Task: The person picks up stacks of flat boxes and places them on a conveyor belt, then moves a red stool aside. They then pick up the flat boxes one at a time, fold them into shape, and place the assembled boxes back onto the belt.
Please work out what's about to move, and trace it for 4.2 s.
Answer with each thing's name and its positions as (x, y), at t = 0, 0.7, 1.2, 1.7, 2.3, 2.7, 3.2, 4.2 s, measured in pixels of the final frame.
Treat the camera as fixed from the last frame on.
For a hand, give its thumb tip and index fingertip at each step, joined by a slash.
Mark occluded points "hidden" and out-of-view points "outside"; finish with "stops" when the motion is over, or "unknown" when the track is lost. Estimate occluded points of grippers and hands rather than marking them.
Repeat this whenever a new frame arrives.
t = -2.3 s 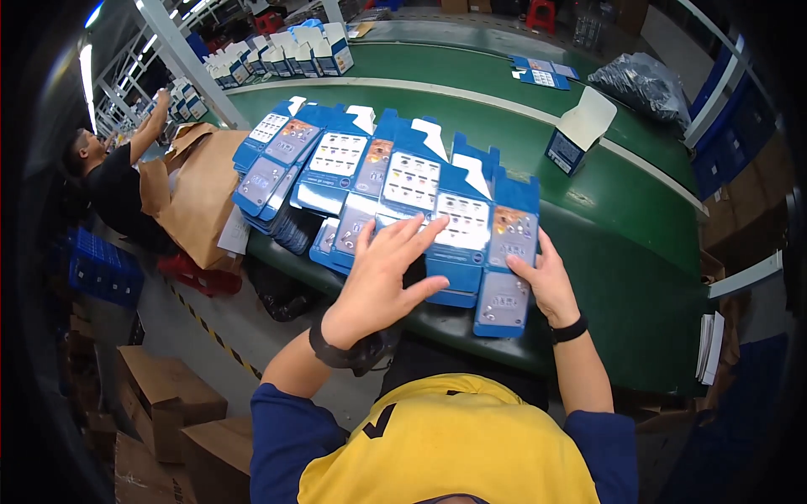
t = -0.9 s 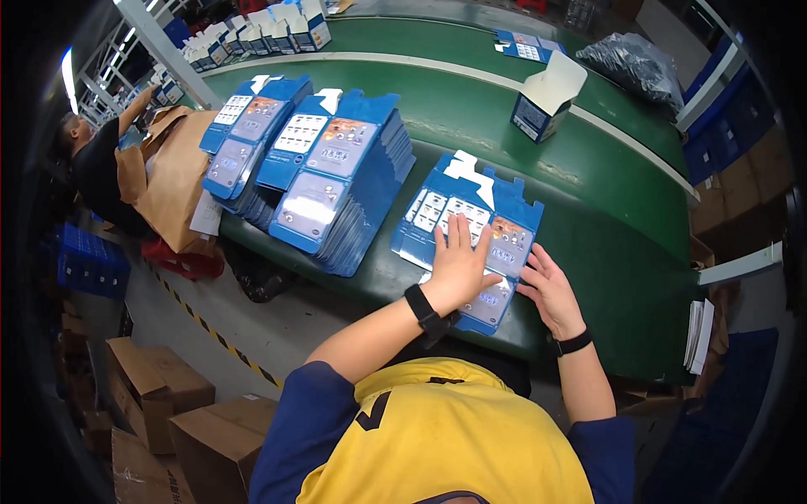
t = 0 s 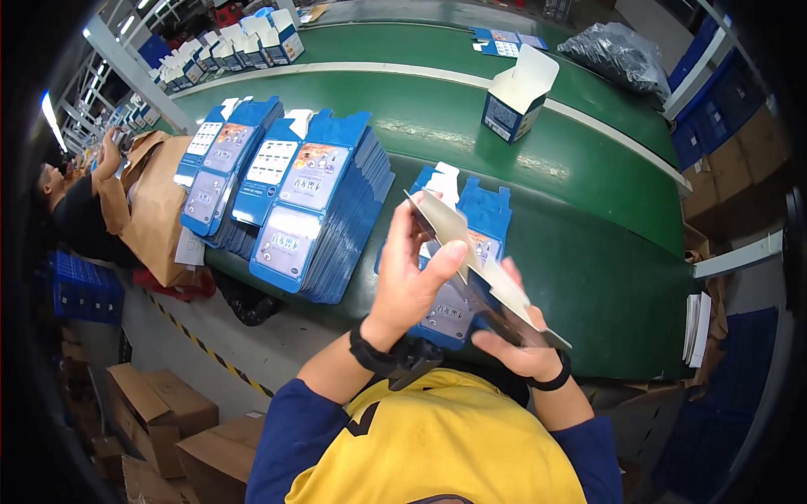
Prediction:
blue printed carton: (479, 271) (539, 304) (538, 296) (531, 300) (518, 323) (526, 308) (532, 330) (569, 104)
blue printed carton: (460, 239) (460, 239) (460, 239) (460, 239) (460, 239) (460, 239) (460, 239) (453, 254)
left hand: (460, 247)/(441, 194) (492, 297)/(505, 236) (500, 312)/(530, 297) (488, 317)/(519, 311) (493, 319)/(544, 281) (493, 317)/(514, 301) (494, 392)/(521, 247) (442, 259)/(428, 192)
right hand: (480, 332)/(486, 282) (526, 380)/(565, 242) (543, 300)/(577, 225) (535, 322)/(568, 262) (539, 300)/(532, 261) (600, 285)/(579, 227) (563, 354)/(540, 318) (552, 137)/(580, 104)

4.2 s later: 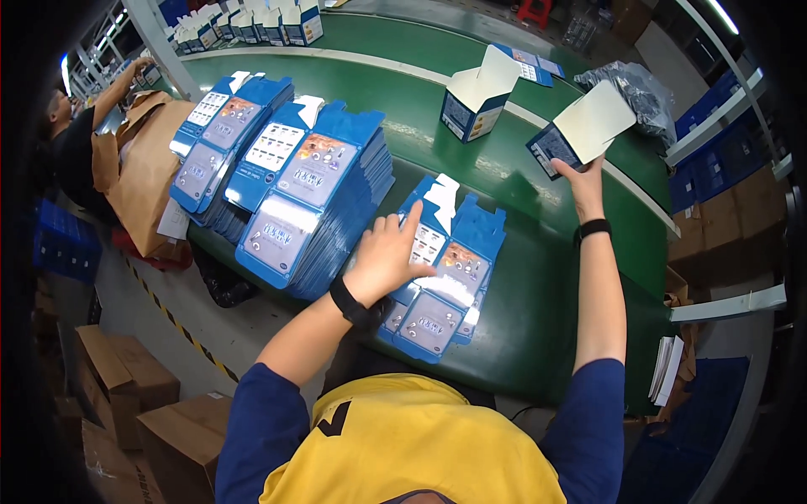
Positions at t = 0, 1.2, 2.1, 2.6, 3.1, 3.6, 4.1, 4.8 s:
blue printed carton: (574, 136) (524, 117) stops
blue printed carton: (439, 267) (474, 298) (575, 334) (596, 326) (606, 337) (596, 354) (635, 358) (550, 140)
blue printed carton: hidden (461, 251) (461, 251) (461, 251) (461, 251) (461, 251) (461, 251) (451, 270)
left hand: (426, 270)/(423, 202) (452, 269)/(439, 225) (475, 322)/(503, 270) (478, 327)/(517, 329) (477, 328)/(515, 331) (475, 334)/(524, 281) (494, 356)/(535, 298) (416, 286)/(432, 218)
right hand: (551, 166)/(584, 139) (453, 370)/(518, 267) (533, 384)/(553, 259) (593, 332)/(578, 252) (506, 357)/(533, 309) (505, 333)/(525, 275) (625, 318)/(595, 239) (531, 163)/(587, 150)

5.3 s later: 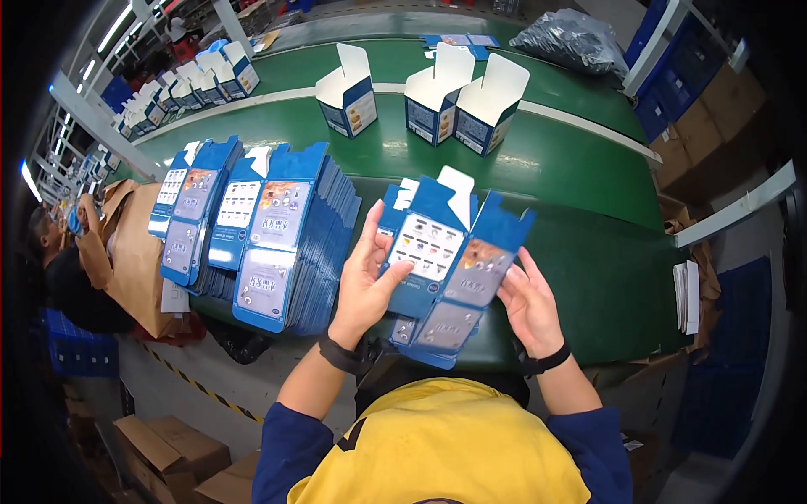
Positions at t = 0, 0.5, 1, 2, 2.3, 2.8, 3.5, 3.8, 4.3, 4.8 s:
blue printed carton: (451, 265) (473, 296) (526, 309) (518, 315) (516, 319) (515, 323) (517, 322) (505, 283) (499, 278) (489, 269)
left hand: (413, 270)/(380, 206) (438, 296)/(428, 239) (466, 325)/(482, 260) (470, 327)/(500, 313) (474, 324)/(508, 320) (477, 335)/(508, 306) (491, 329)/(516, 301) (479, 309)/(501, 300) (479, 298)/(500, 263) (470, 286)/(472, 261)
right hand: (508, 274)/(511, 246) (462, 335)/(495, 257) (520, 373)/(568, 217) (519, 320)/(530, 264) (495, 333)/(505, 278) (533, 286)/(513, 263) (541, 259)/(513, 255) (579, 235)/(514, 235) (538, 227)/(506, 207) (556, 228)/(505, 225)

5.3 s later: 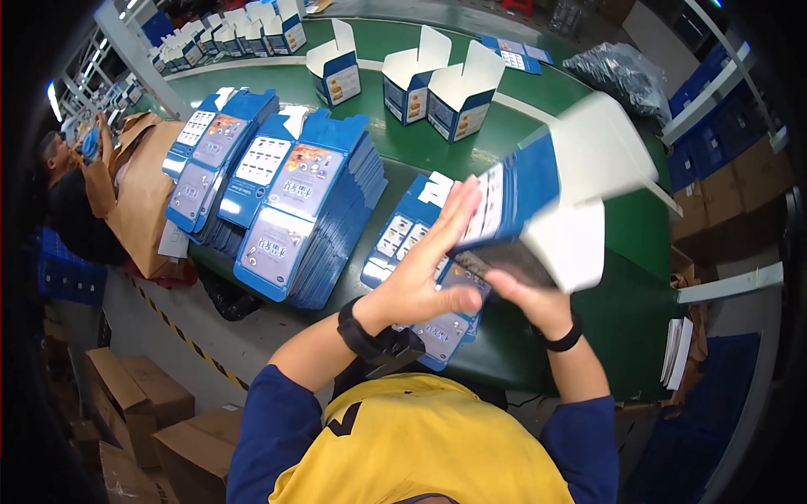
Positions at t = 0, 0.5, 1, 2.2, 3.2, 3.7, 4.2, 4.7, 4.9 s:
blue printed carton: (536, 208) (496, 252) (535, 341) (529, 124) stops
blue printed carton: (426, 252) (426, 252) (426, 252) (446, 269) (420, 281) (472, 300) (491, 285) (528, 294) (538, 305)
left hand: (479, 312)/(471, 191) (454, 249)/(450, 196) (497, 348)/(530, 345) (419, 280)/(415, 221) (402, 265)/(375, 207) (439, 229)/(418, 208) (467, 269)/(454, 244) (477, 313)/(478, 250) (500, 394)/(528, 298)
right hand: (495, 275)/(514, 218) (546, 302)/(554, 277) (511, 311)/(508, 283) (523, 166)/(562, 144) (460, 304)/(476, 269) (481, 315)/(496, 275) (491, 342)/(499, 315) (483, 346)/(558, 262) (482, 354)/(576, 238)

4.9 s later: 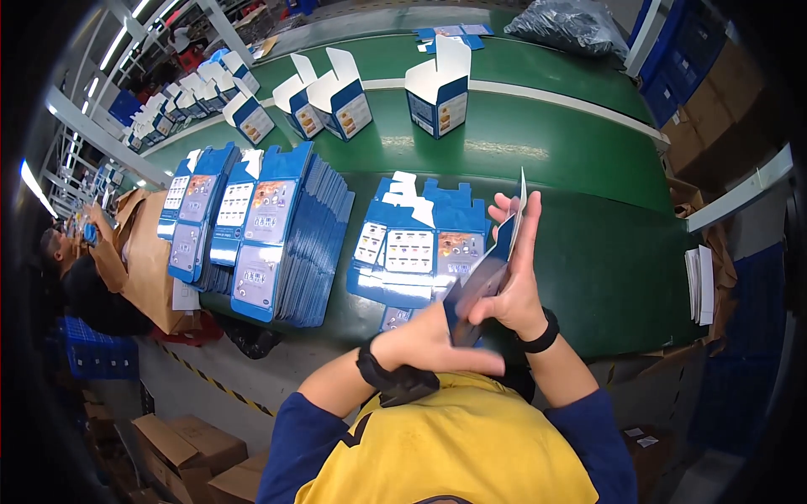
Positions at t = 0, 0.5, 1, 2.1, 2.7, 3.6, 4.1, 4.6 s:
blue printed carton: (489, 267) (463, 299) (476, 291) (448, 311) (465, 224) (431, 101) stops
blue printed carton: (432, 256) (432, 256) (432, 256) (432, 256) (432, 256) (402, 243) (476, 267) (459, 304)
left hand: (493, 369)/(500, 266) (450, 311)/(429, 230) (464, 322)/(471, 312) (476, 314)/(466, 247) (441, 259)/(455, 237) (414, 247)/(393, 201) (473, 379)/(481, 260) (450, 306)/(436, 247)
right hand: (464, 332)/(539, 193) (480, 360)/(530, 213) (504, 297)/(529, 203) (550, 266)/(510, 215) (513, 224)/(488, 196) (468, 300)/(459, 271) (472, 326)/(531, 199) (497, 398)/(508, 237)

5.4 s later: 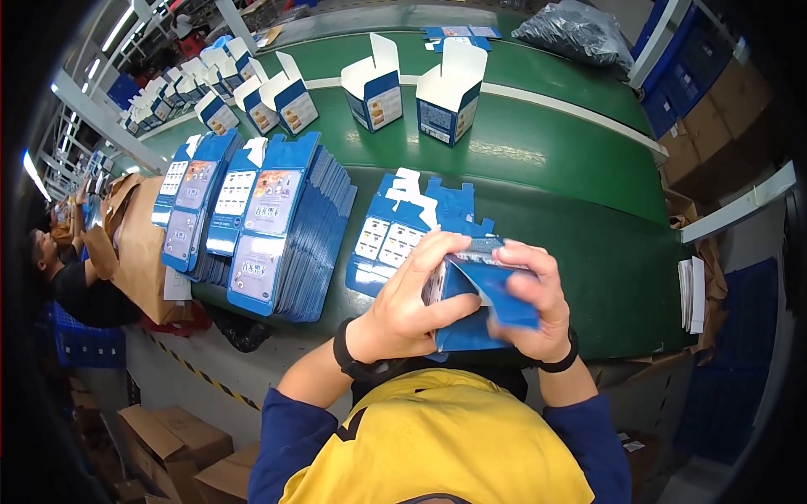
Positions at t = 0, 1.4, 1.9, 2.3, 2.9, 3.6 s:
blue printed carton: (482, 300) (474, 290) (497, 118) (469, 102) stops
blue printed carton: (416, 239) (416, 239) (416, 239) (429, 256) (431, 278) (517, 270)
left hand: (454, 317)/(476, 301) (488, 310)/(469, 218) (412, 232)/(410, 172) (412, 271)/(391, 225) (410, 230)/(393, 219) (490, 381)/(475, 250)
right hand: (488, 319)/(502, 262) (601, 307)/(563, 182) (500, 160)/(512, 122) (488, 156)/(528, 130) (475, 293)/(509, 233) (482, 339)/(561, 217)

